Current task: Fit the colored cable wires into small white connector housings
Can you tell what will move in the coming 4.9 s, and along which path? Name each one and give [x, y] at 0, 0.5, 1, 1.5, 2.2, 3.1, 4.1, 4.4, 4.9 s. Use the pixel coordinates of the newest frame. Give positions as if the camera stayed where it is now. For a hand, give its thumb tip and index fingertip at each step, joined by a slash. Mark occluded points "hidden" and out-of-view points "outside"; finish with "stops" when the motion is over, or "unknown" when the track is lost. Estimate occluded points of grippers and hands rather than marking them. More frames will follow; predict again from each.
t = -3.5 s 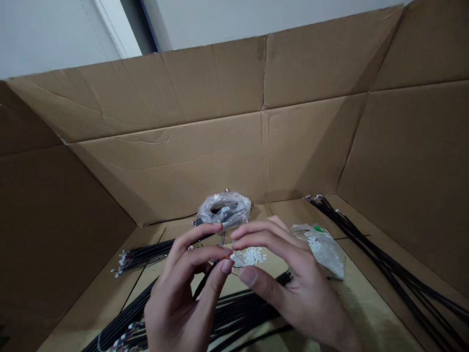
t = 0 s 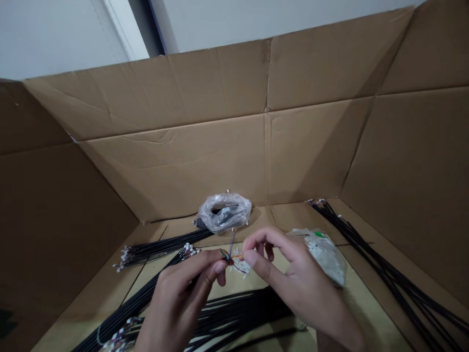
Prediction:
black cable with colored wires: [227, 259] [237, 258] [244, 263] [225, 247] [218, 245] [210, 255] [210, 267] stops
small white connector housing: hidden hidden hidden [250, 236] [244, 237] [244, 244] [241, 254] stops
left hand: [225, 259]/[223, 289] [231, 259]/[229, 289] [236, 263]/[240, 293] [223, 255]/[231, 268] [221, 260]/[244, 248] [229, 266]/[238, 267] [224, 267]/[230, 268] stops
right hand: [242, 248]/[244, 259] [255, 236]/[248, 245] [250, 234]/[245, 236] [249, 233]/[250, 243] [247, 242]/[246, 254] [245, 237]/[242, 244] [239, 249]/[240, 260] stops

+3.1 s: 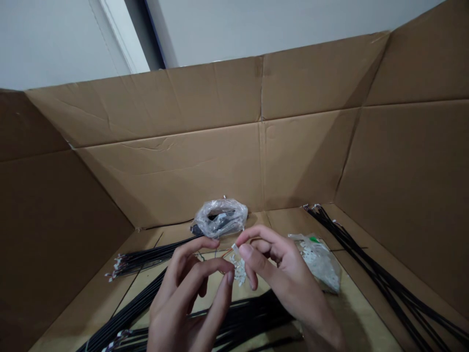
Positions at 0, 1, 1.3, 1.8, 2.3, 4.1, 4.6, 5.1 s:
black cable with colored wires: [203, 261] [203, 274] [202, 272] [202, 271] [203, 269] [209, 282] [210, 278] [211, 274]
small white connector housing: [236, 250] [232, 260] [232, 259] [232, 258] [233, 258] [239, 255] [238, 253] [237, 258]
left hand: [221, 272]/[230, 274] [216, 273]/[222, 274] [213, 273]/[221, 272] [213, 274]/[221, 271] [215, 272]/[222, 270] [199, 282]/[196, 260] unknown
right hand: [236, 243]/[234, 250] [230, 255]/[232, 266] [230, 254]/[232, 266] [229, 253]/[232, 265] [230, 253]/[235, 269] [235, 248]/[241, 261] [224, 250]/[231, 273] [223, 276]/[221, 259]

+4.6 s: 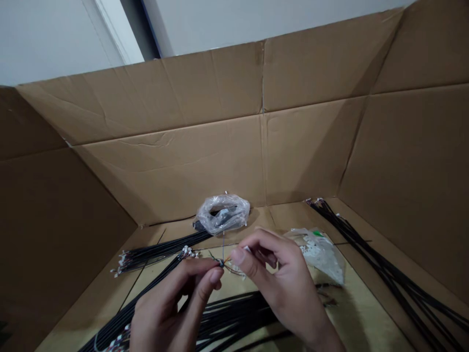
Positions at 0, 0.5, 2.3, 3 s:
black cable with colored wires: [215, 275] [216, 271] [201, 264] [206, 255]
small white connector housing: [243, 249] [243, 254] [227, 247] [233, 233]
right hand: [229, 247]/[236, 270] [228, 274]/[226, 256] [239, 255]/[224, 259] [229, 245]/[229, 261]

